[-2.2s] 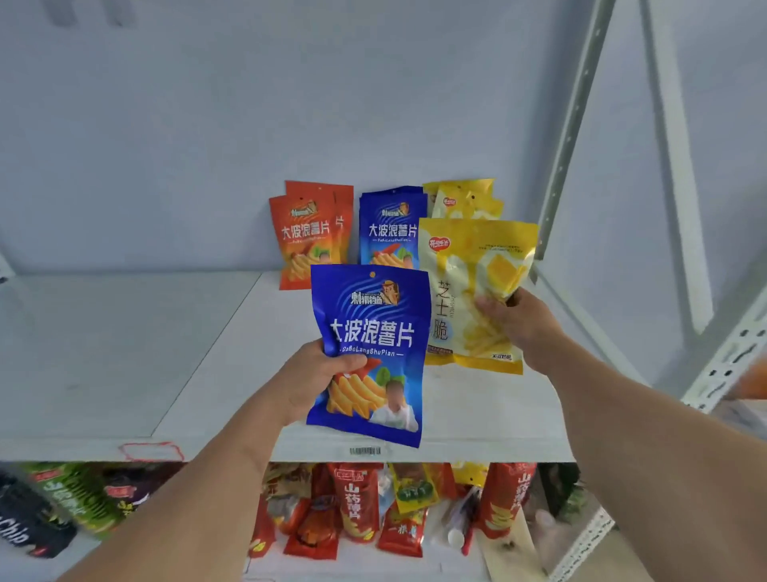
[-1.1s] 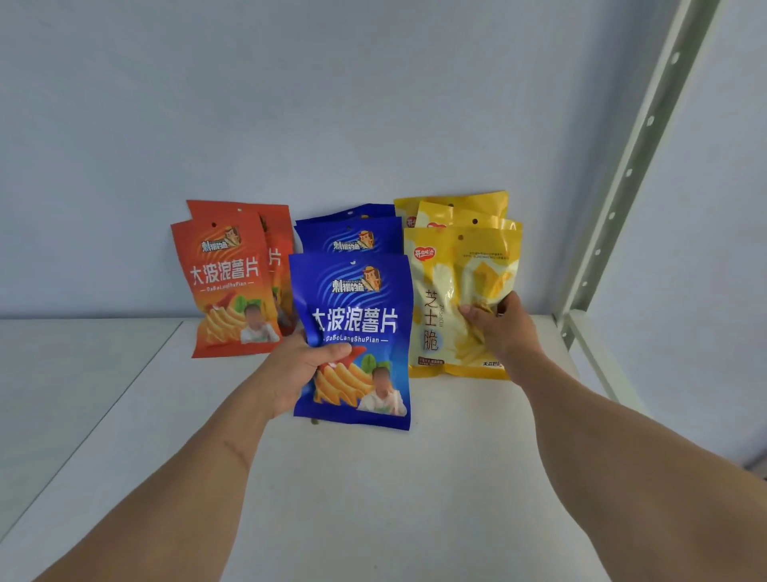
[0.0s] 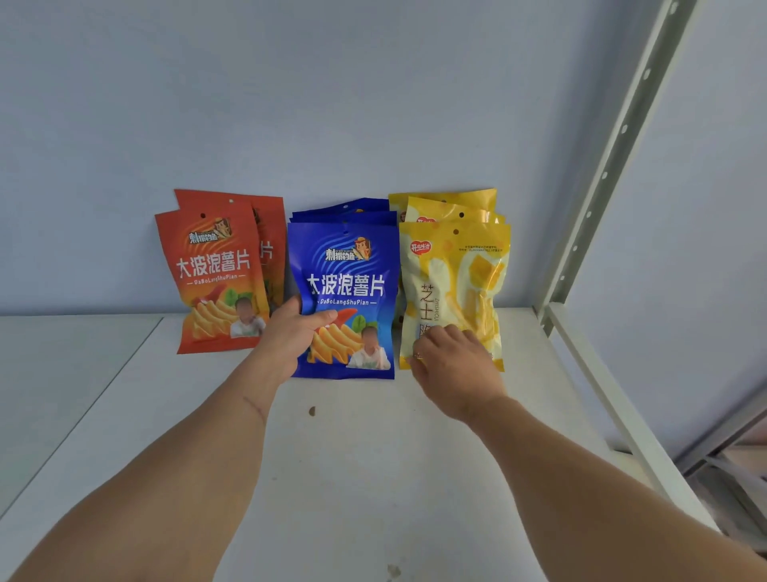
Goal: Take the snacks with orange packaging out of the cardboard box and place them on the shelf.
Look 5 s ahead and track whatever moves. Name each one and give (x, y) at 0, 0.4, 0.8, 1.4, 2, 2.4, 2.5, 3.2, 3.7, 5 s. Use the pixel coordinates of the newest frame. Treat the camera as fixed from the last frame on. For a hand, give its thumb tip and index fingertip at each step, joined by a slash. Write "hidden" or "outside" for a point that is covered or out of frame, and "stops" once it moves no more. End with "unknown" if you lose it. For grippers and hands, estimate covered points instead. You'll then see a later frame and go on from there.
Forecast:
blue wavy chips bag: (345, 299) (348, 294) (356, 297) (357, 270) stops
left hand: (337, 310)/(328, 299) (336, 302)/(328, 292) (330, 298)/(307, 287) outside unknown
right hand: (411, 360)/(421, 355) (388, 381)/(399, 377) (385, 390)/(396, 386) outside/(211, 581) unknown

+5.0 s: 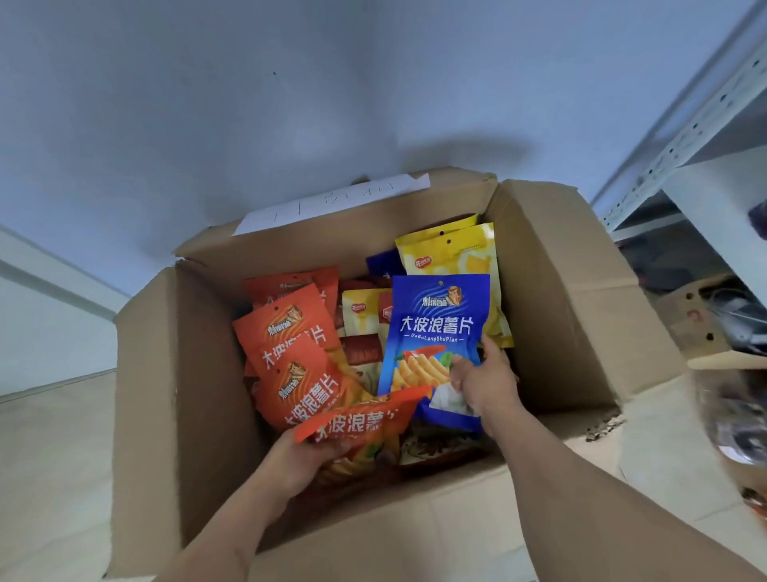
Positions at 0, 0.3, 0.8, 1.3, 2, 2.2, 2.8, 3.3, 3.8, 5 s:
orange wavy chips bag: (357, 434) (355, 422) (407, 370) hidden hidden hidden hidden hidden hidden hidden
blue wavy chips bag: (434, 346) (437, 341) (555, 289) hidden hidden hidden hidden hidden hidden hidden
left hand: (353, 443)/(345, 418) (358, 437)/(345, 418) (403, 390)/(399, 359) unknown
right hand: (458, 357)/(473, 335) (458, 348)/(454, 354) (565, 344)/(567, 335) unknown

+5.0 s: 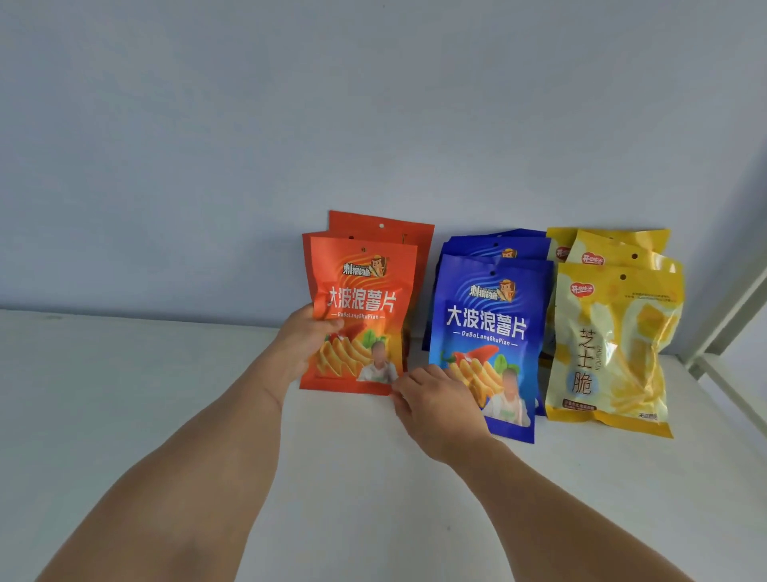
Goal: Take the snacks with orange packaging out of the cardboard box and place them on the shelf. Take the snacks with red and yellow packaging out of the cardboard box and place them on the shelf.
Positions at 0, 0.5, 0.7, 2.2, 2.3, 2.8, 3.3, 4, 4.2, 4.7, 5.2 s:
left hand: (345, 322)/(347, 306) (348, 319)/(341, 306) (332, 315)/(304, 306) unknown

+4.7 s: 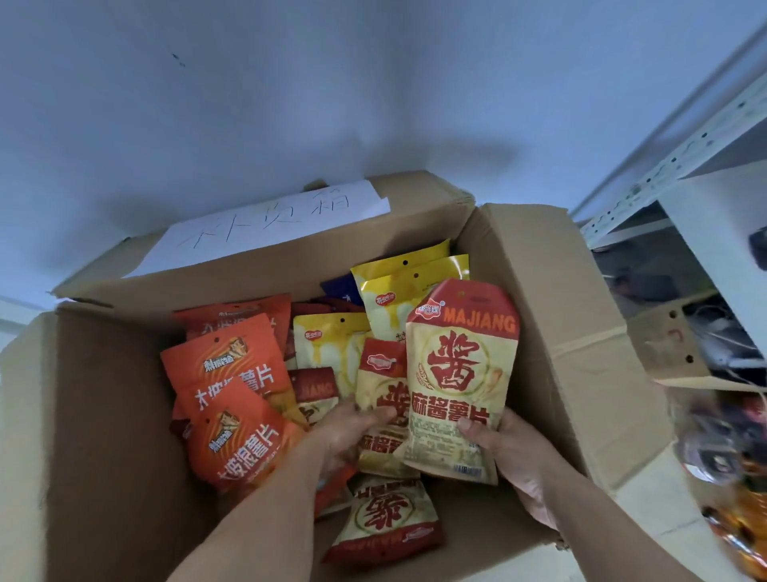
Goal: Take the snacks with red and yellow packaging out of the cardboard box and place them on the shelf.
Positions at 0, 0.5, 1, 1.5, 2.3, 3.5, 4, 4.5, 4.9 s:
red and cream Majiang chips bag: (459, 380) (476, 364) outside hidden hidden hidden hidden hidden hidden
left hand: (402, 414)/(388, 407) (391, 445)/(388, 428) (735, 482)/(661, 394) unknown
right hand: (453, 418)/(450, 402) (475, 411)/(469, 392) outside unknown

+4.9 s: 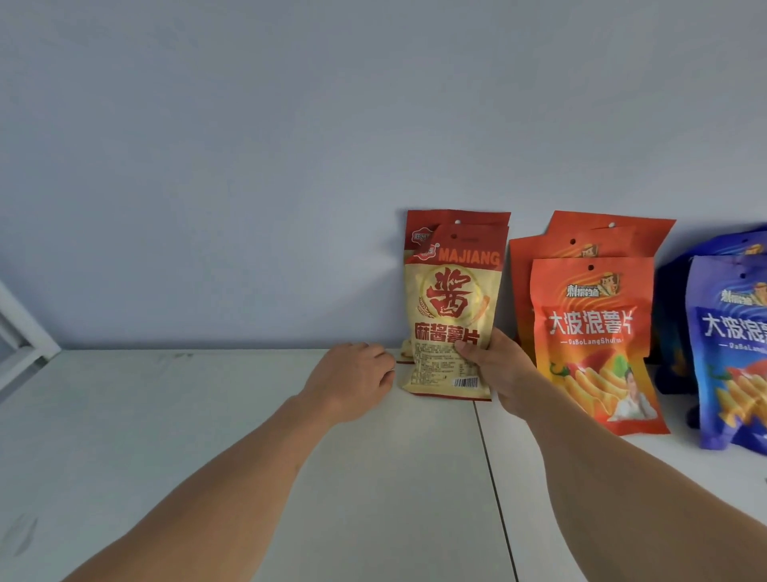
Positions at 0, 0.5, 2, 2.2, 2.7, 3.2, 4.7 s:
right hand: (451, 346)/(455, 337) (457, 343)/(476, 345) unknown

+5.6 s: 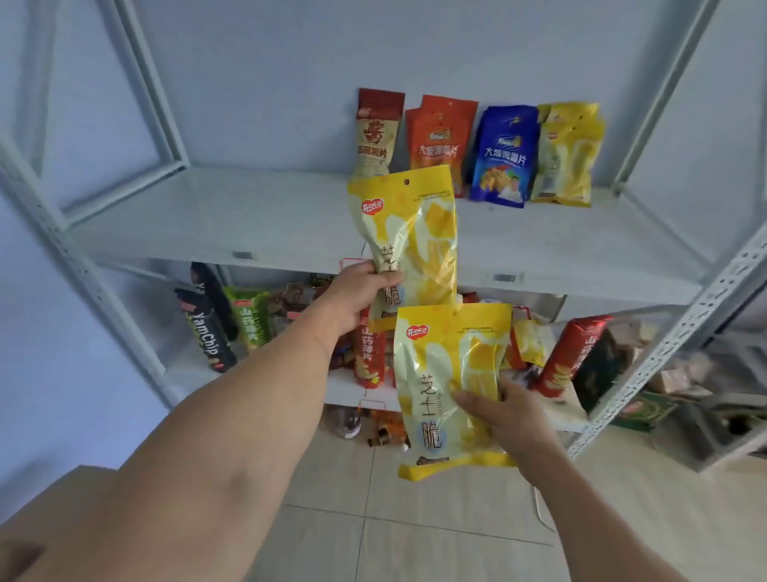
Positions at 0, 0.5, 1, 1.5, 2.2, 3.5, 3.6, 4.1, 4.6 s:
yellow cheese crisps bag: (453, 388) (591, 249) (624, 193) (627, 178) (610, 172) (580, 172) (582, 170) (583, 180) hidden
yellow cheese crisps bag: (407, 244) (558, 161) (590, 138) (582, 147) (570, 145) (571, 132) (571, 132) hidden hidden
left hand: (404, 280)/(403, 275) (548, 186)/(545, 179) (580, 156)/(575, 156) (572, 163)/(567, 164) (564, 164)/(549, 172) (526, 193)/(519, 200) (522, 193)/(516, 197) (449, 277)/(440, 276) (203, 536)/(197, 535)
right hand: (453, 392)/(460, 385) (589, 257)/(592, 260) (619, 203)/(621, 207) (621, 190)/(621, 194) (603, 185)/(606, 189) (577, 173)/(606, 172) (579, 166)/(603, 158) (481, 248)/(475, 253) (270, 444)/(280, 443)

